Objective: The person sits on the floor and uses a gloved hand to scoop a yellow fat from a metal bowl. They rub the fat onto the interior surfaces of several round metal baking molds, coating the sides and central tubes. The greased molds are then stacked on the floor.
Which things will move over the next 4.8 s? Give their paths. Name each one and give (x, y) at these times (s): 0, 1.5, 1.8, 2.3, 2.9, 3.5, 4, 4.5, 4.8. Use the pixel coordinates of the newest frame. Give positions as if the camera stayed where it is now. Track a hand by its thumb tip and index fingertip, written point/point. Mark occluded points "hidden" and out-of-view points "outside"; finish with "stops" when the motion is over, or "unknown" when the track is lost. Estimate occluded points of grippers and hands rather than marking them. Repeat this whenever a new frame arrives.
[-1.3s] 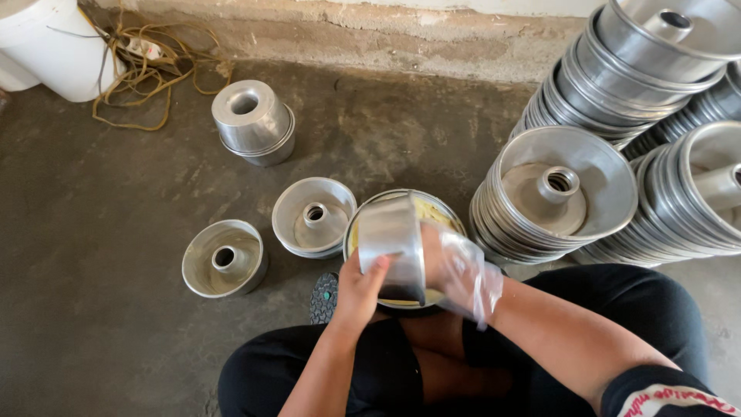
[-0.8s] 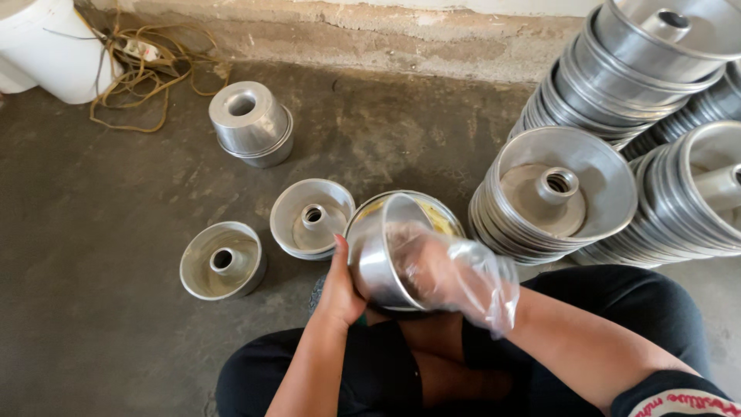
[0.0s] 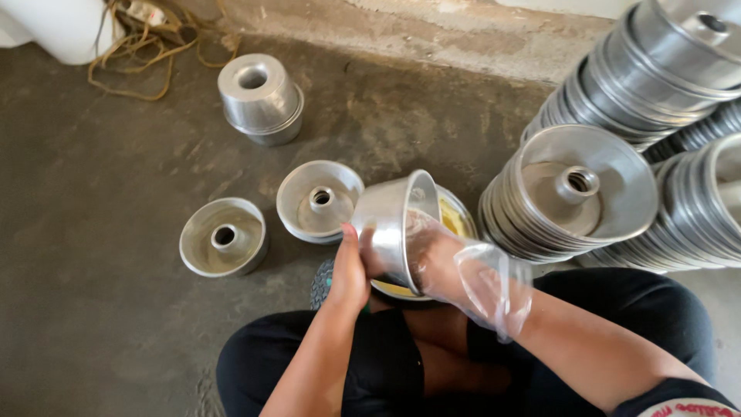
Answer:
round aluminum tube cake mold: (396, 232) (394, 220) (337, 192) (327, 201) (333, 201) (376, 219) (406, 205) (415, 149) (419, 145)
left hand: (353, 229)/(380, 226) (374, 239)/(382, 227) (291, 220)/(309, 200) (262, 220)/(284, 189) (259, 223)/(291, 189) (304, 210)/(337, 195) (340, 209)/(359, 196) (396, 228)/(392, 200) (397, 193)/(390, 170)
right hand: (406, 245)/(394, 226) (419, 212)/(416, 210) (435, 198)/(429, 193) (435, 221)/(425, 211) (479, 179)/(460, 173) (456, 200)/(450, 190) (427, 202)/(427, 191) (426, 174)/(431, 152) (426, 177)/(436, 152)

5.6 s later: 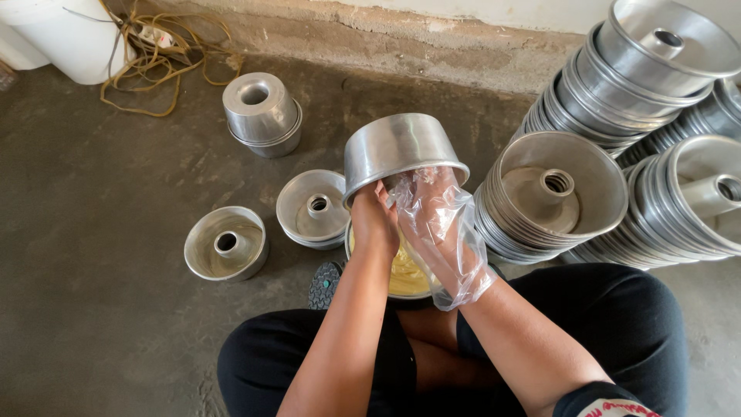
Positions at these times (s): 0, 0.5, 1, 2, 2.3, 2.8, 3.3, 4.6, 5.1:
round aluminum tube cake mold: (403, 156) (405, 155) (408, 166) (381, 196) (375, 204) (360, 202) (343, 193) (347, 200) (256, 177)
left hand: (368, 172)/(385, 163) (373, 189)/(377, 168) (367, 233)/(354, 219) (341, 197)/(362, 198) (332, 193)/(354, 198) (301, 194)/(327, 182) (276, 195)/(308, 174) (275, 201)/(311, 177) (217, 187)/(241, 153)
right hand: (408, 186)/(411, 158) (409, 188)/(414, 158) (414, 177)/(415, 160) (383, 190)/(361, 185) (364, 203)/(352, 191) (393, 199)/(379, 189) (384, 169)/(370, 169) (429, 170)/(420, 162) (423, 170)/(414, 161)

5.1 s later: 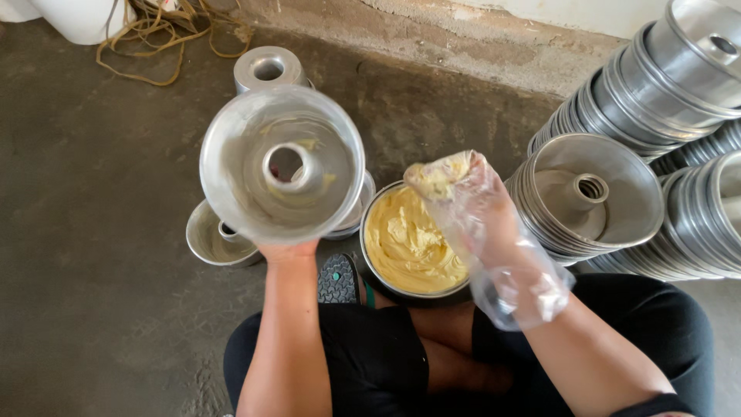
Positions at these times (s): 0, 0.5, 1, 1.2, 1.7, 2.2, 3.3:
round aluminum tube cake mold: (282, 166) (411, 274) (415, 264) (411, 255) (394, 209) (403, 220) (403, 217)
left hand: (242, 174)/(268, 139) (376, 214)/(386, 176) (380, 210)/(399, 180) (367, 199)/(388, 179) (332, 177)/(347, 169) (351, 189)/(368, 194) (364, 199)/(373, 213)
right hand: (461, 170)/(449, 160) (439, 176)/(431, 161) (447, 177)/(431, 161) (449, 169)/(432, 157) (433, 190)/(422, 173) (391, 258)/(391, 248) (422, 209)/(423, 192)

